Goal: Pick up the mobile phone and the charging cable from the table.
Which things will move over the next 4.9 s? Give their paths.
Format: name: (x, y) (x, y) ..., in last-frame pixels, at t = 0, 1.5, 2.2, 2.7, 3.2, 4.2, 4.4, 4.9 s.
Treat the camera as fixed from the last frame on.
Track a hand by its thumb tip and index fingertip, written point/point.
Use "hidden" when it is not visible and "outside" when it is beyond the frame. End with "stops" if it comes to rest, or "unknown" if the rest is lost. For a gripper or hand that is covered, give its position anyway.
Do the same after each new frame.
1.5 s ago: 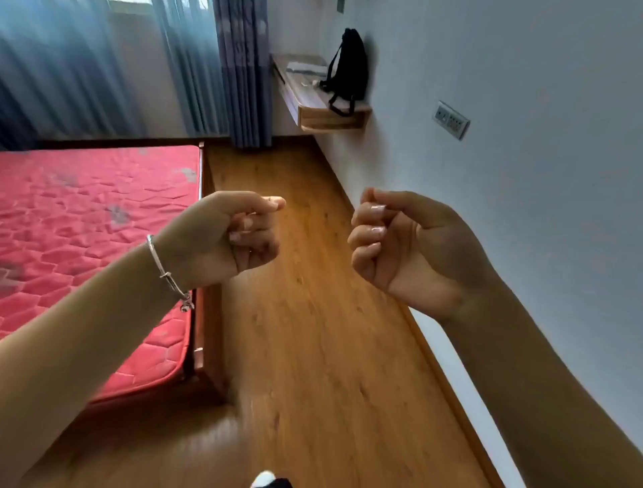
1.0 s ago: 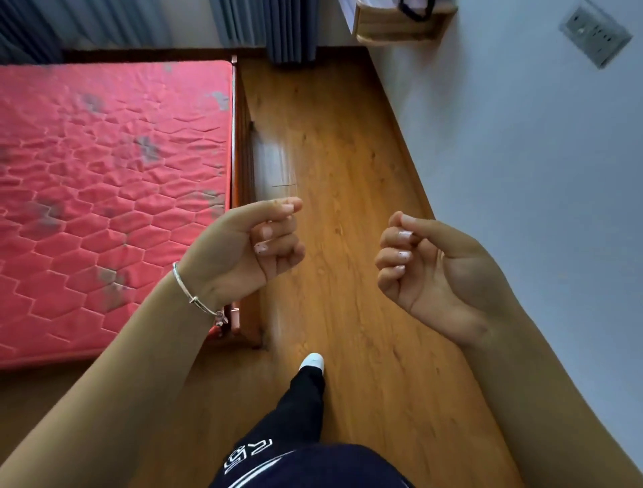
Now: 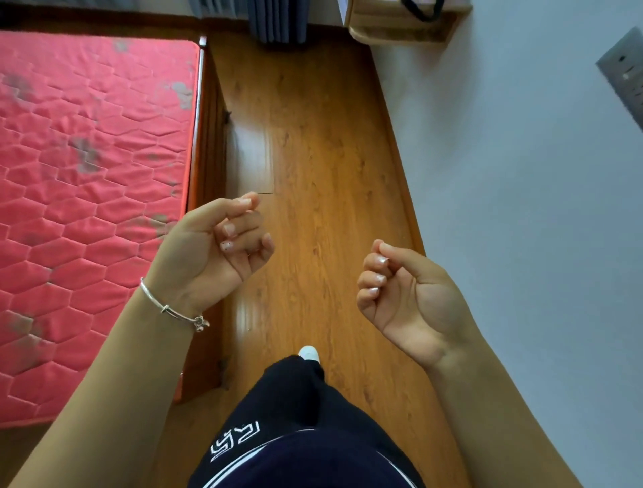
left hand: (250, 205)/(250, 199) outside outside outside outside outside outside outside
right hand: (377, 246)/(378, 249) outside outside outside outside outside outside outside

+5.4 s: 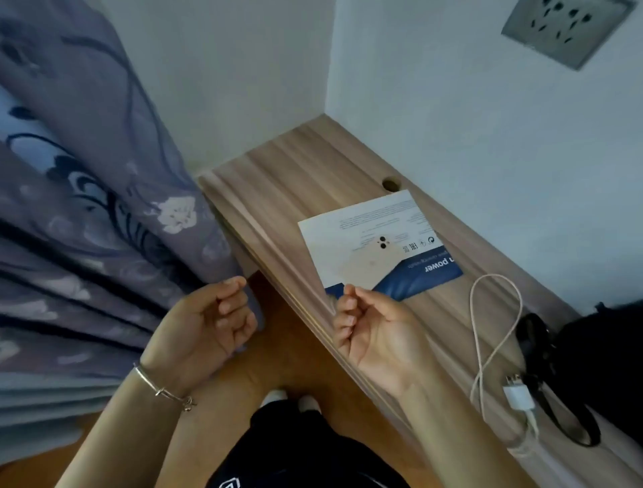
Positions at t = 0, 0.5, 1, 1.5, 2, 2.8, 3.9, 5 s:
white mobile phone: (372, 263) (372, 263) (372, 263) (372, 263) (372, 263) (373, 265) (398, 276) (427, 273)
white charging cable with plug: (502, 370) (502, 370) (502, 370) (502, 370) (502, 370) (502, 370) (502, 370) (477, 356)
left hand: (240, 283)/(232, 289) (306, 229)/(305, 226) (370, 257)/(375, 258) (412, 278)/(416, 279) (390, 253)/(398, 255) (379, 276)/(359, 244) (392, 266)/(393, 261) (421, 260)/(421, 255)
right hand: (350, 291)/(346, 291) (406, 286)/(403, 283) (451, 349)/(449, 342) (497, 364)/(498, 359) (475, 337)/(474, 333) (483, 339)/(480, 334) (506, 379)/(504, 379) (456, 349)/(521, 381)

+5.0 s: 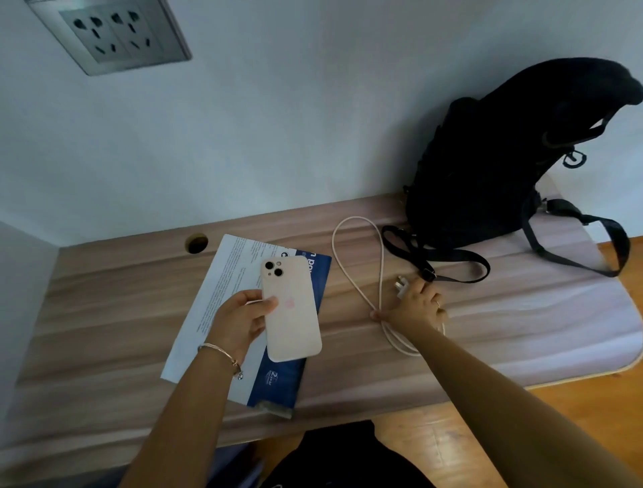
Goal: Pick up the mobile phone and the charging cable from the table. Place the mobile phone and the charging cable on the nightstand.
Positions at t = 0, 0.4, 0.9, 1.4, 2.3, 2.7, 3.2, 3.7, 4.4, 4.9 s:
white mobile phone: (290, 308) (294, 311) (297, 315) (297, 307) (364, 300) (483, 355) outside outside outside outside
white charging cable with plug: (387, 297) (392, 301) (395, 313) (402, 303) (466, 363) (603, 471) outside outside outside outside
left hand: (276, 302)/(272, 295) (278, 305)/(274, 299) (282, 309)/(279, 303) (282, 300)/(280, 294) (353, 288)/(357, 281) (472, 338)/(481, 333) outside outside outside outside
right hand: (372, 313)/(423, 280) (397, 319)/(409, 301) (398, 326)/(407, 315) (394, 302)/(391, 303) (476, 331)/(463, 303) outside/(626, 397) outside outside outside outside

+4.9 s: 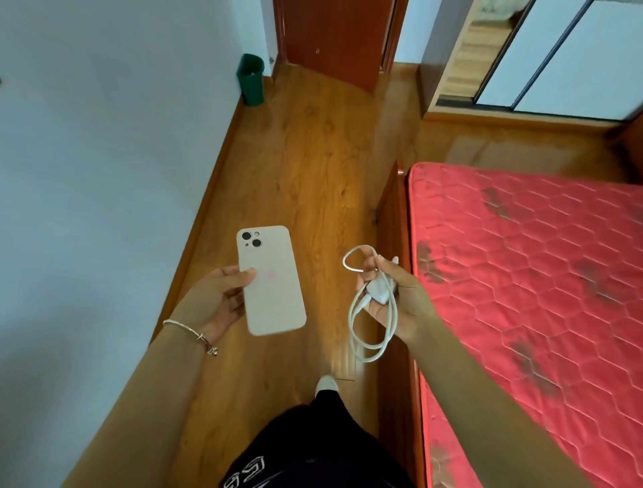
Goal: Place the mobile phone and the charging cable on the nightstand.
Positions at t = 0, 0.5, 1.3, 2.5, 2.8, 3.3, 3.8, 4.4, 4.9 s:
white mobile phone: (271, 280) (265, 207) (292, 89) (375, 4) outside outside outside outside outside
white charging cable with plug: (374, 301) (356, 215) (357, 99) (421, 17) outside outside outside outside outside
left hand: (257, 273)/(257, 268) (251, 197)/(253, 202) (284, 81)/(288, 86) outside/(370, 1) outside outside outside outside outside
right hand: (372, 258)/(358, 250) (351, 179)/(339, 179) (357, 69)/(349, 79) outside/(420, 5) outside outside outside outside outside

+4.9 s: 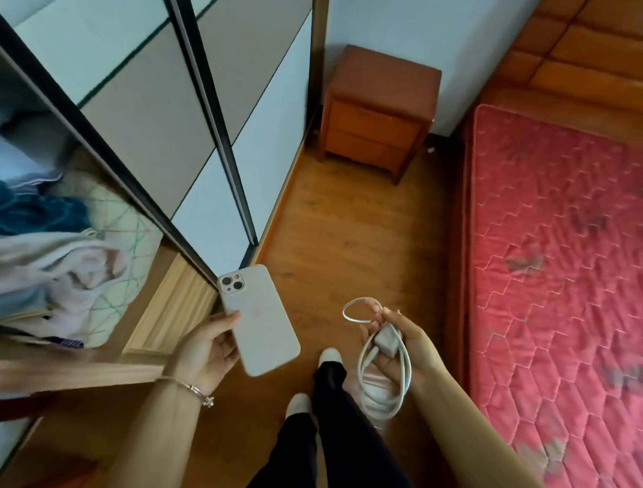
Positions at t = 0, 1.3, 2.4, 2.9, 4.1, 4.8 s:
white mobile phone: (259, 320) (409, 96) outside outside outside (401, 12)
white charging cable with plug: (384, 353) (438, 211) (441, 74) (452, 54) (439, 6) (422, 50)
left hand: (242, 317)/(243, 311) (343, 159)/(341, 160) (374, 35)/(372, 36) (388, 21)/(389, 18) (385, 4)/(383, 3) (379, 61)/(377, 60)
right hand: (379, 309)/(364, 302) (443, 184)/(437, 180) (444, 55)/(438, 57) (452, 36)/(446, 43) outside (420, 43)/(418, 44)

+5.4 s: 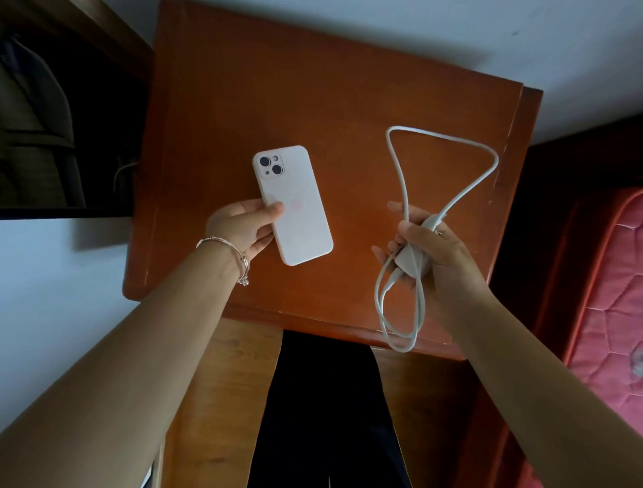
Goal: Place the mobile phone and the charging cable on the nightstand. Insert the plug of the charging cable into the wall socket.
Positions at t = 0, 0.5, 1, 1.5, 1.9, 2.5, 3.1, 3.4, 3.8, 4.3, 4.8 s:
white mobile phone: (293, 205) (292, 205) (293, 205) (281, 240) stops
white charging cable with plug: (415, 247) (412, 247) (408, 257) (414, 296) outside hidden hidden hidden hidden hidden hidden
left hand: (283, 209)/(279, 200) (278, 212)/(273, 204) (277, 210)/(266, 207) (301, 205)/(299, 197) (381, 56)/(374, 102) unknown
right hand: (395, 227)/(388, 211) (393, 232)/(384, 216) (386, 241)/(378, 225) (384, 254)/(366, 233) unknown

